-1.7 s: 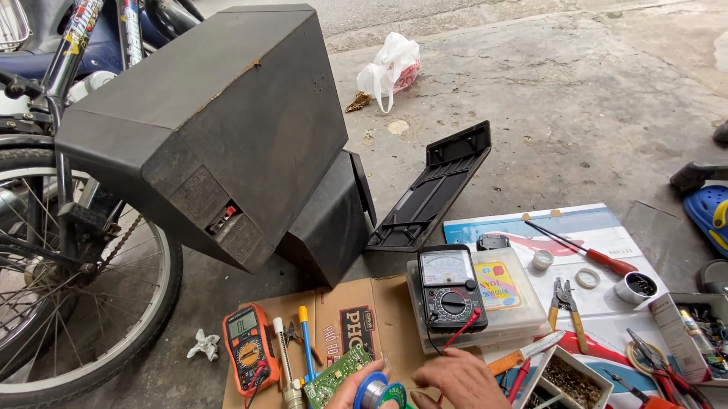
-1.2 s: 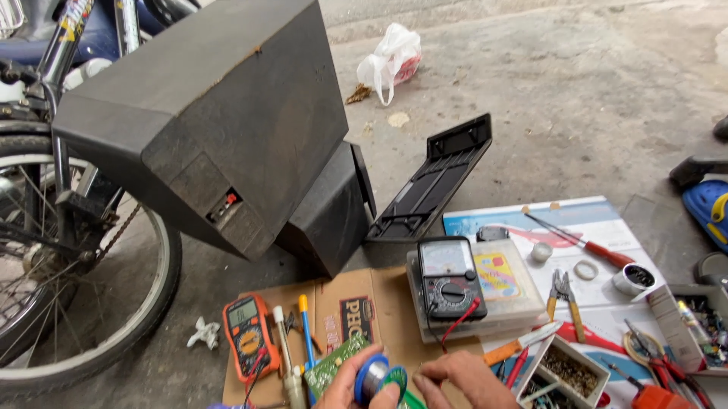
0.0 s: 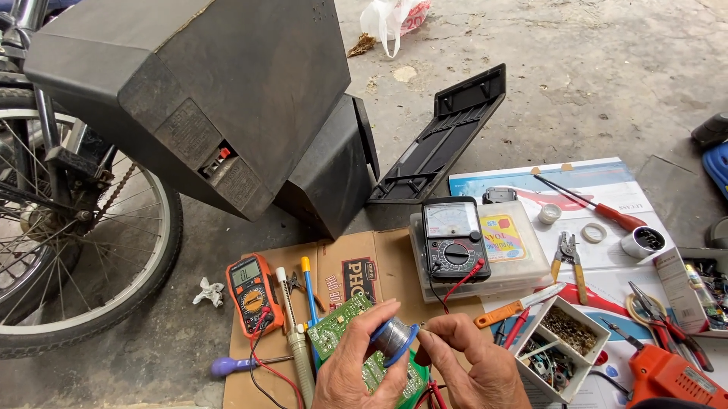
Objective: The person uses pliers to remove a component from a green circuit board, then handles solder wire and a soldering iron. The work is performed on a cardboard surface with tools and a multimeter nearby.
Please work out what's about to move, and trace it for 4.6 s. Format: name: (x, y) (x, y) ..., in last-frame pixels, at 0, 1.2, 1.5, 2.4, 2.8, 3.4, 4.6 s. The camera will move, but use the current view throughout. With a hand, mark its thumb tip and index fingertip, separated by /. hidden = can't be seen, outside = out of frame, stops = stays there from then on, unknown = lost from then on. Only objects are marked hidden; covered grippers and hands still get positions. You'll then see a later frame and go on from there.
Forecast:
blue spool of solder wire: (394, 340) (419, 370) (403, 367) (351, 349) (353, 337) (353, 333) (358, 336)
left hand: (407, 355)/(396, 303) (428, 379)/(431, 336) (426, 385)/(421, 338) (365, 368)/(354, 328) (364, 360)/(352, 322) (364, 353)/(352, 310) (343, 322)/(353, 307)
right hand: (425, 340)/(423, 343) (448, 334)/(443, 336) (456, 320)/(446, 319) (574, 223)/(579, 229) (594, 207)/(600, 213) (597, 204)/(606, 205) (606, 198)/(607, 202)

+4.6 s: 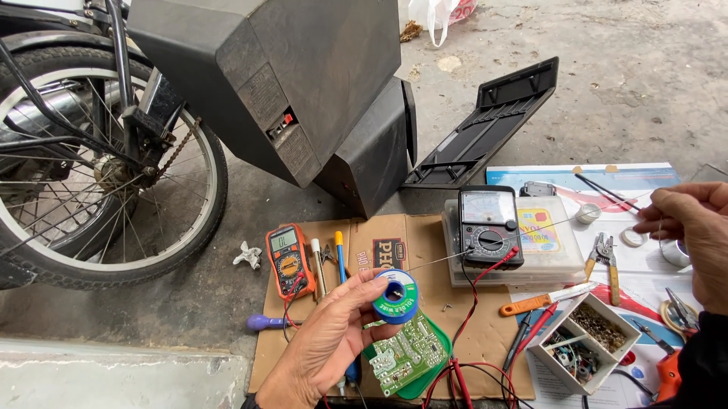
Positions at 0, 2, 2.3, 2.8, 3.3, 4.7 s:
blue spool of solder wire: (394, 297) (335, 227) (386, 228) (402, 249) (405, 264) (389, 255)
left hand: (382, 280)/(389, 272) (331, 221)/(326, 214) (385, 222)/(378, 212) (402, 235)/(399, 228) (405, 248)/(410, 244) (379, 235)/(383, 237)

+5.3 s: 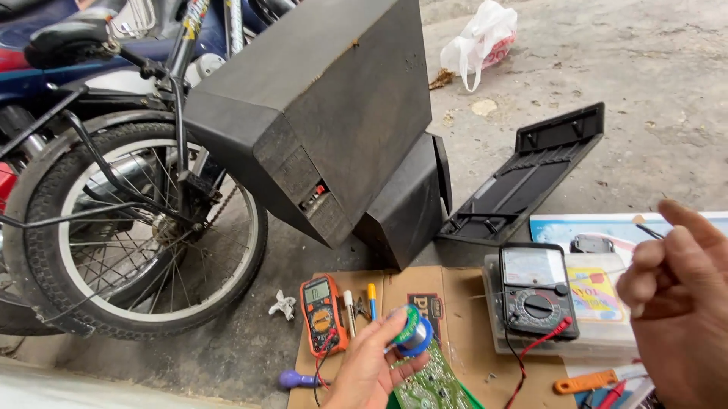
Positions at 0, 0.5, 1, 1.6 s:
blue spool of solder wire: (412, 331) (404, 319) stops
left hand: (404, 309)/(409, 313) (395, 301)/(402, 299) stops
right hand: (669, 237)/(649, 217) (449, 337)/(439, 352) (442, 355)/(450, 379) (441, 354)/(448, 378)

